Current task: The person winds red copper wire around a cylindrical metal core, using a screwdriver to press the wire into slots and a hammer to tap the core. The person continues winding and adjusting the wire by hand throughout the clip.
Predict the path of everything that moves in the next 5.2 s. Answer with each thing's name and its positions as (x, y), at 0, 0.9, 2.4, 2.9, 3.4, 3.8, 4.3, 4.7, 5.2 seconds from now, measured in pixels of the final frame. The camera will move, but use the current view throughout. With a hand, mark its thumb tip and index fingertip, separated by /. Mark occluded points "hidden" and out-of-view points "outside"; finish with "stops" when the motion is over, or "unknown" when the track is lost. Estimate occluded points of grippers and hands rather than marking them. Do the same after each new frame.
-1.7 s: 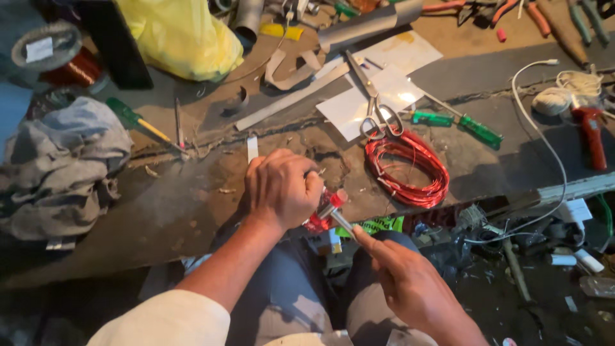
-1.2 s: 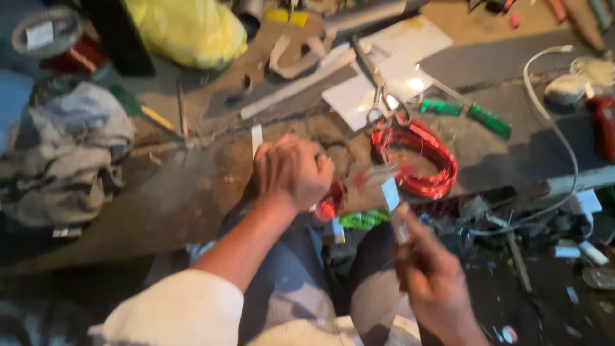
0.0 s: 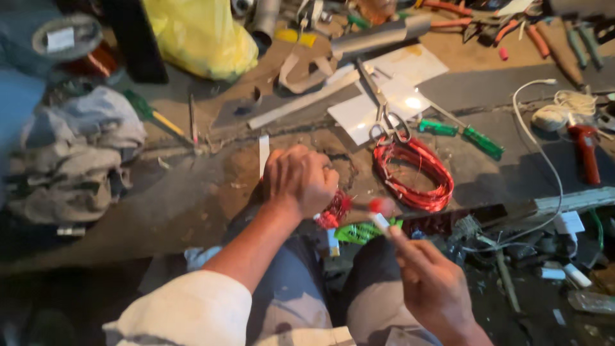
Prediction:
cylindrical metal stator core with red windings: (307, 194) (306, 193) (289, 192) (290, 190) (289, 190) (290, 189) (301, 192) (308, 186) (289, 181)
red-tipped hammer with black grip: (410, 259) (469, 208) (474, 167) (477, 168) (476, 170) (477, 169) (469, 162) (475, 157) (476, 157)
left hand: (327, 169)/(323, 170) (323, 171)/(323, 172) (293, 184)/(272, 180) (299, 190)/(278, 183) (299, 191)/(275, 184) (299, 190)/(282, 181) (332, 158)/(298, 123) (301, 228)/(333, 158) (314, 186)/(280, 161)
right hand: (407, 263)/(390, 230) (462, 206)/(455, 176) (449, 157)/(453, 152) (450, 157)/(453, 151) (450, 156)/(454, 151) (450, 156)/(454, 151) (450, 157)/(455, 148) (455, 155)/(462, 142) (453, 151)/(460, 142)

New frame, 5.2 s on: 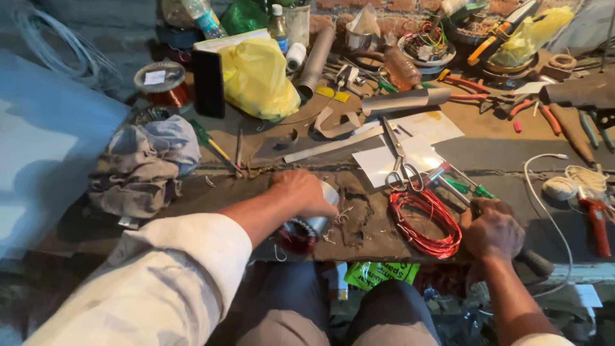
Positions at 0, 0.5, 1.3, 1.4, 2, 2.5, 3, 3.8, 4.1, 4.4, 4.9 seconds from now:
cylindrical metal stator core with red windings: (311, 213) (323, 217) (325, 224) stops
red-tipped hammer with black grip: (488, 218) (495, 219) (368, 294) (375, 294) (372, 296) (368, 308) (376, 316) (368, 311) (370, 305) (376, 304) (391, 306)
left hand: (333, 220)/(306, 195) (349, 199)/(347, 187) (330, 186)/(329, 185) (332, 187)/(330, 186) (333, 187)/(330, 186) (333, 187)/(331, 187) stops
right hand: (466, 209)/(473, 202) (484, 214)/(489, 204) (371, 305)/(356, 260) (374, 307)/(360, 261) (362, 299)/(366, 268) (364, 310)/(355, 274) (369, 309)/(353, 275) (369, 309)/(345, 278) (367, 304)/(345, 273) (375, 306)/(352, 273) (387, 310)/(372, 269)

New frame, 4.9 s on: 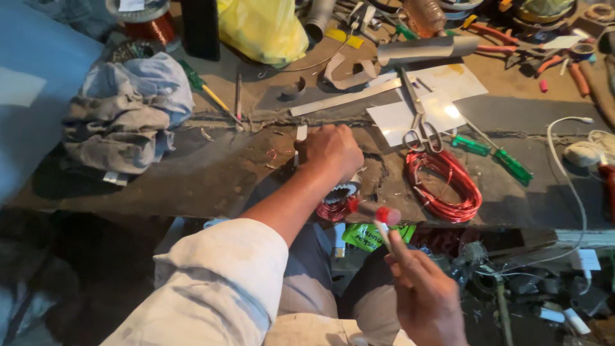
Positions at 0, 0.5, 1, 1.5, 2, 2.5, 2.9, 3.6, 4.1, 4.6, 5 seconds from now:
cylindrical metal stator core with red windings: (332, 183) (332, 181) (332, 180) (332, 181) (326, 176) (321, 174) (334, 181) (323, 180) stops
red-tipped hammer with black grip: (408, 271) (392, 277) (390, 301) (396, 271) (528, 222) (530, 205) stops
left hand: (349, 148)/(343, 145) (348, 150)/(345, 144) (346, 153)/(344, 147) (348, 152)/(341, 146) (351, 159)/(310, 117) (344, 160)/(292, 128) (329, 204)/(354, 143) (314, 213)/(342, 157) (374, 153)/(374, 144) (373, 176)/(366, 166) (386, 128)/(373, 132)
right hand: (400, 273)/(388, 233) (380, 275)/(368, 237) (381, 315)/(349, 287) (385, 285)/(354, 255) (508, 216)/(512, 191) (459, 191)/(466, 173) (360, 268)/(362, 246) (352, 274)/(352, 263) (356, 276)/(356, 261) (353, 269)/(354, 262) (356, 264)/(357, 260)

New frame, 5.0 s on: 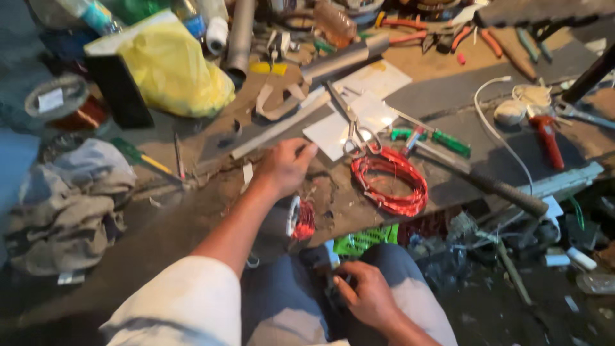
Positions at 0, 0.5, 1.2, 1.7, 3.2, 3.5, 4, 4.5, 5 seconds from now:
left hand: (318, 146)/(311, 151) (296, 170)/(281, 165) (297, 171)/(285, 169) (296, 170)/(282, 167) (291, 164)/(280, 164) (292, 163)/(280, 164) (291, 163)/(278, 165) (306, 207)/(282, 187) (270, 254)/(276, 200)
right hand: (336, 280)/(337, 275) (337, 274)/(340, 276) (339, 274)/(342, 277) (340, 271)/(342, 274) (337, 276)/(338, 273) (323, 245)/(318, 239) (304, 239)/(307, 234) (311, 298)/(314, 295) (315, 297)/(319, 292)

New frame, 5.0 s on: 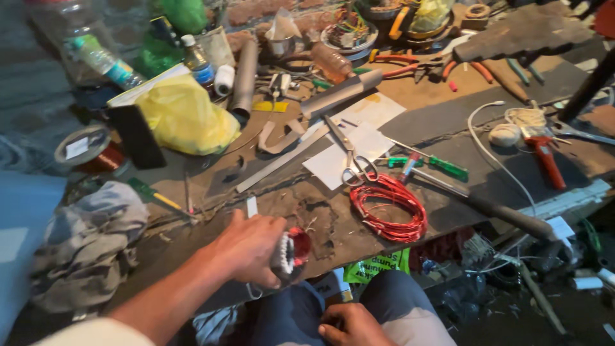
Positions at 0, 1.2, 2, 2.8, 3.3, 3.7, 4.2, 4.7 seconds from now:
cylindrical metal stator core with red windings: (263, 250) (265, 243) (267, 251) (266, 253) (266, 251) (268, 252) (278, 249) (278, 246)
left hand: (271, 287)/(277, 232) (274, 277)/(277, 213) (275, 225)/(267, 230) (271, 226)/(265, 235) (269, 225)/(264, 232) (269, 225)/(265, 232) (118, 233)/(162, 211) (163, 210)/(196, 191)
right hand: (322, 331)/(326, 326) (351, 278)/(357, 276) (414, 164)/(386, 141) (338, 154)/(319, 148) (334, 174)/(325, 173) (297, 229)/(312, 243) (302, 190)/(288, 198) (301, 195)/(284, 201)

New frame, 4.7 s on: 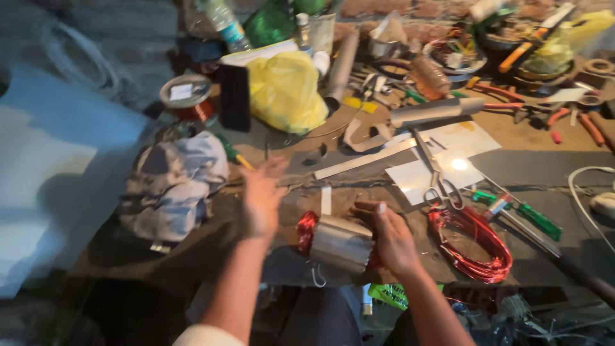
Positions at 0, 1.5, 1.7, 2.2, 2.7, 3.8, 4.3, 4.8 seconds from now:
loose coil of red copper wire: (469, 241) (469, 241) (469, 241) (469, 241) (472, 244) (466, 251) (461, 251) (461, 251)
left hand: (250, 176)/(280, 167) (320, 242)/(305, 216) (333, 268)/(314, 227) (345, 322)/(325, 289) (366, 317)/(390, 334) (382, 332)/(395, 344) (384, 335)/outside (450, 319)/(447, 291)
right hand: (386, 203)/(359, 203) (426, 250)/(432, 234) (454, 296)/(452, 287) (380, 335)/(381, 335) (497, 288)/(495, 266) (494, 241)/(490, 237) (503, 230)/(498, 222) (532, 279)/(527, 263)

